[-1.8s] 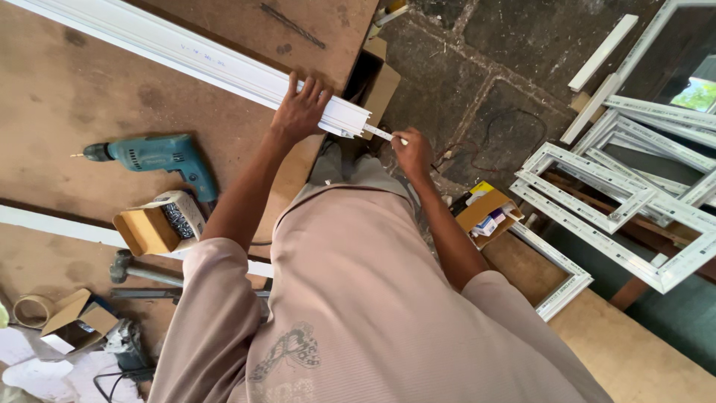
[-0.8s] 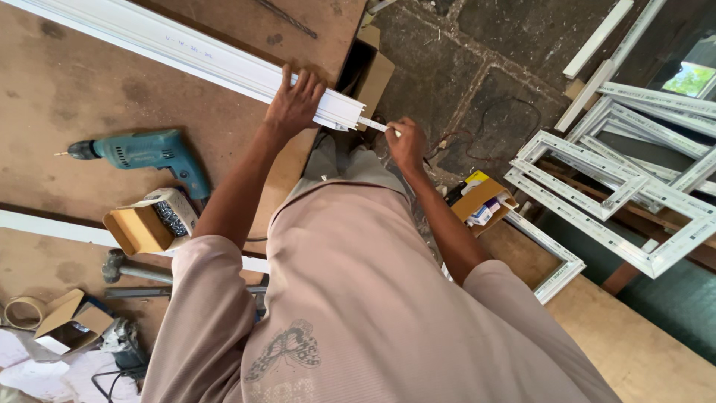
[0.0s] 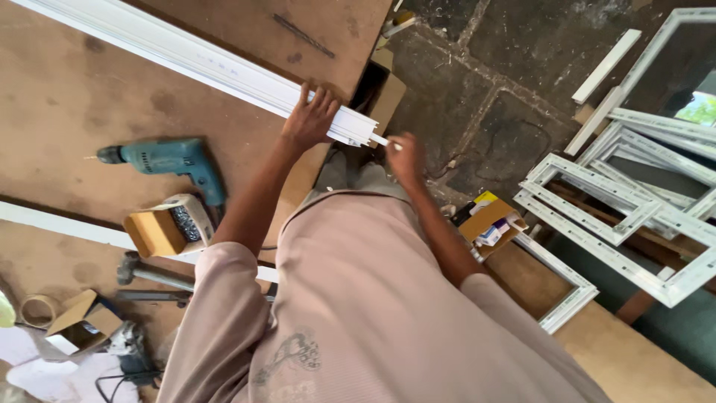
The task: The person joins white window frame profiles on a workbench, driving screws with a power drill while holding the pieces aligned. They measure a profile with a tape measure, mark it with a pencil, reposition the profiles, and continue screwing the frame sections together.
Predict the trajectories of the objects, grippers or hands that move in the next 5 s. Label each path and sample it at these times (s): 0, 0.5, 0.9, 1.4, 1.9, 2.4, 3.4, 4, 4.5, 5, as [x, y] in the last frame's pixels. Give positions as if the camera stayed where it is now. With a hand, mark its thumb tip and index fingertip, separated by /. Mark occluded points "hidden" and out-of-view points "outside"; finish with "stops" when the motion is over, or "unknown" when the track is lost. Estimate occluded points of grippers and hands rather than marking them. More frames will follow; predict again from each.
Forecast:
white window frame profile with blue writing: [201, 62] [205, 60] [210, 63] [212, 65] [215, 65] [214, 65] [218, 67] stops
blue tape measure: [397, 147] [415, 155] [397, 146] [397, 145] [410, 150] [414, 152] [419, 150] [425, 157] [405, 151] [396, 146]
left hand: [336, 138]/[339, 95] [338, 137]/[342, 93] [340, 137]/[343, 92] [340, 131]/[344, 91] [346, 142]/[345, 96] [377, 138]/[374, 137] [373, 136]/[370, 134] [327, 123]/[340, 87] [330, 116]/[342, 86] [333, 116]/[341, 84]
right hand: [386, 138]/[389, 132] [402, 144]/[405, 139] [386, 138]/[387, 133] [383, 136]/[383, 131] [401, 143]/[402, 139] [403, 146]/[404, 139] [404, 144]/[406, 138] [414, 148]/[419, 144] [392, 142]/[396, 136] [383, 137]/[387, 132]

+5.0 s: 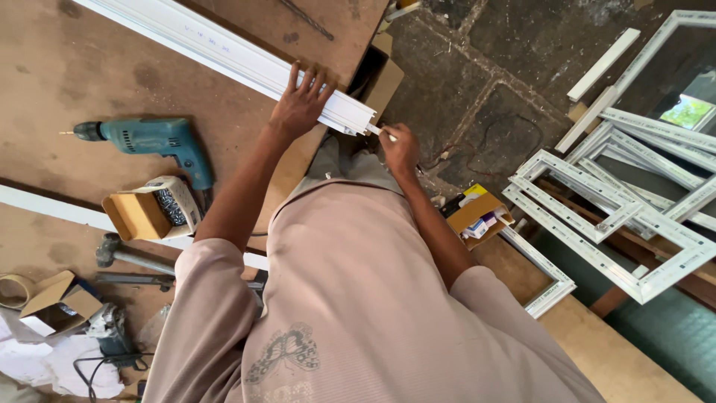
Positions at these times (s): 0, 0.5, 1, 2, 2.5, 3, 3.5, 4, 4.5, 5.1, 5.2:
blue tape measure: [392, 138] [384, 132] [386, 132] [407, 147] [406, 149] [405, 146] [395, 139] [390, 136] stops
right hand: [379, 128]/[383, 122] [371, 122]/[374, 117] [370, 120]/[372, 115] [395, 137]/[399, 132] [396, 140]/[399, 135] [391, 137]/[394, 132] [380, 129]/[382, 122] [376, 125]/[379, 118] stops

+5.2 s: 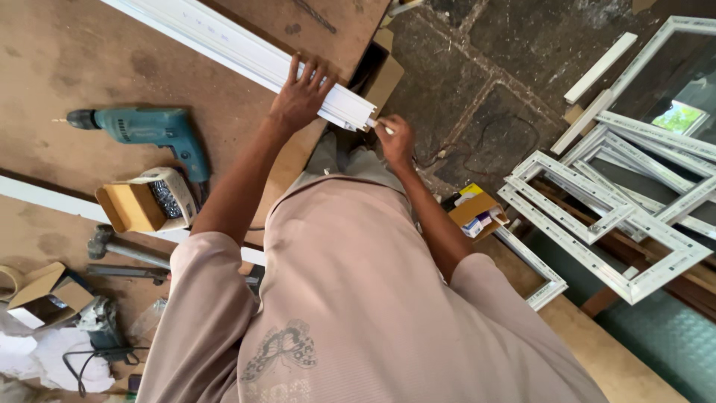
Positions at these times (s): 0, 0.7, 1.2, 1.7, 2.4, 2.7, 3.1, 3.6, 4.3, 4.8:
blue tape measure: [388, 131] [387, 130] [386, 130] [382, 126] [381, 127] [380, 126] [379, 124] [401, 131] [415, 125] [420, 132]
left hand: [329, 97]/[341, 63] [332, 97]/[341, 63] [331, 101]/[340, 64] [331, 105]/[342, 63] [328, 93]/[338, 64] [330, 97]/[339, 66] [329, 98]/[340, 68] [327, 110]/[336, 69] [346, 129]/[354, 83] [357, 120]/[359, 82]
right hand: [375, 119]/[377, 113] [368, 115]/[371, 109] [370, 117]/[373, 111] [368, 114]/[372, 110] [366, 114]/[367, 109] [365, 114]/[367, 109] [361, 115]/[363, 111] [386, 122]/[389, 118] [402, 117]/[404, 113] [408, 122]/[411, 118]

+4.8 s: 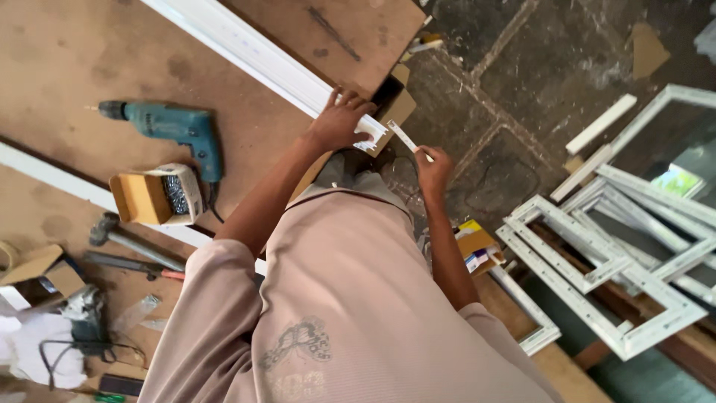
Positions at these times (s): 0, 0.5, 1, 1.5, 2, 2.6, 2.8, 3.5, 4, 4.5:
white window frame profile with blue writing: [244, 47] [235, 45] [241, 49] [239, 48] [240, 48] [245, 48] [249, 52] [256, 56] [262, 60] [264, 61]
blue tape measure: [427, 158] [408, 164] [437, 182] [429, 177] [429, 174] [432, 177] [424, 174] [399, 158] [395, 152] [393, 150]
left hand: [369, 139]/[376, 105] [362, 153]/[377, 112] [392, 151]/[392, 146] [395, 150]/[395, 147] [396, 150]/[395, 146] [366, 154]/[381, 107] [343, 144]/[368, 100] stops
right hand: [417, 147]/[421, 144] [402, 157]/[406, 154] [429, 171]/[432, 165] [425, 168]/[427, 163] [422, 165]/[425, 160] [425, 168]/[429, 164] [418, 164]/[422, 161] [389, 145]/[392, 141] [382, 139]/[385, 135] [378, 138]/[382, 134]

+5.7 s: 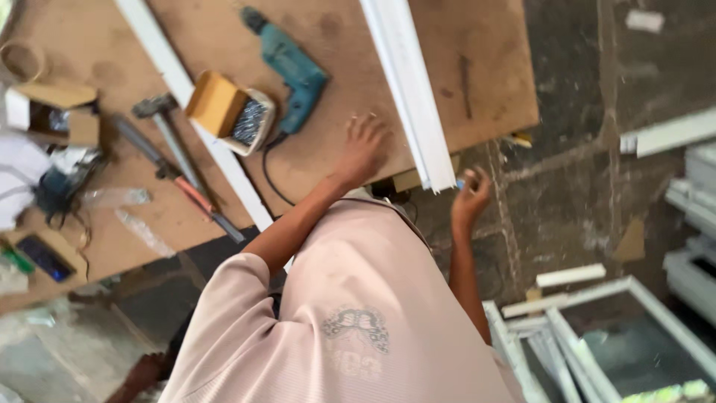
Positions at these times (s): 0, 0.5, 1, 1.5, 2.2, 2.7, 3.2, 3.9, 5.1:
blue tape measure: [462, 184] [340, 140] stops
teal power drill: [291, 67] [278, 53] [250, 49] [384, 176] [473, 282] [490, 279] [466, 257] [438, 253] [440, 214]
small metal screw: hidden hidden hidden hidden hidden [440, 190] [420, 170] [412, 187] [428, 166]
left hand: [385, 152]/[390, 129] [242, 108]/[241, 113] [231, 106]/[230, 100] [238, 123]/[231, 110] [395, 166]/[400, 167] [446, 194]/[451, 192] [427, 166]/[429, 169] [416, 178]/[416, 184] [426, 157]/[433, 162]
right hand: [464, 171]/[470, 168] [289, 60]/[300, 65] [253, 37]/[251, 53] [399, 201]/[387, 169] [479, 323]/[494, 278] [488, 313]/[510, 276] [460, 289]/[486, 257] [430, 281]/[457, 255] [426, 236]/[457, 215]

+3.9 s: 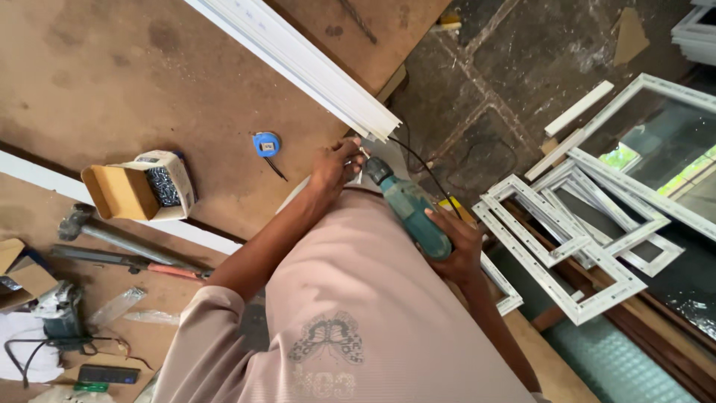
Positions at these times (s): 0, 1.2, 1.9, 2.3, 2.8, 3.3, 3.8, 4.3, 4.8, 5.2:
teal power drill: [412, 213] [392, 173] [384, 161] [386, 158] [387, 153] [374, 141] [361, 109] [363, 103] [366, 101] [364, 113]
small metal screw: [360, 148] [364, 114] [354, 106] [353, 104] [353, 103] [354, 104] [355, 96] [356, 89] stops
left hand: [357, 141]/[361, 146] [356, 110]/[367, 110] [346, 106]/[358, 99] [345, 105]/[357, 99] [344, 104]/[357, 98] [350, 109]/[357, 101] [367, 132]/[361, 83] [365, 123]/[360, 80] [369, 125]/[362, 80] [345, 124]/[346, 79]
right hand: [418, 244]/[429, 209] [392, 203]/[409, 167] [385, 191]/[399, 150] [388, 189]/[401, 148] [390, 184]/[403, 141] [377, 174]/[388, 126] [358, 137]/[360, 85] [358, 129]/[362, 81] [361, 130]/[362, 78] [382, 139]/[352, 96]

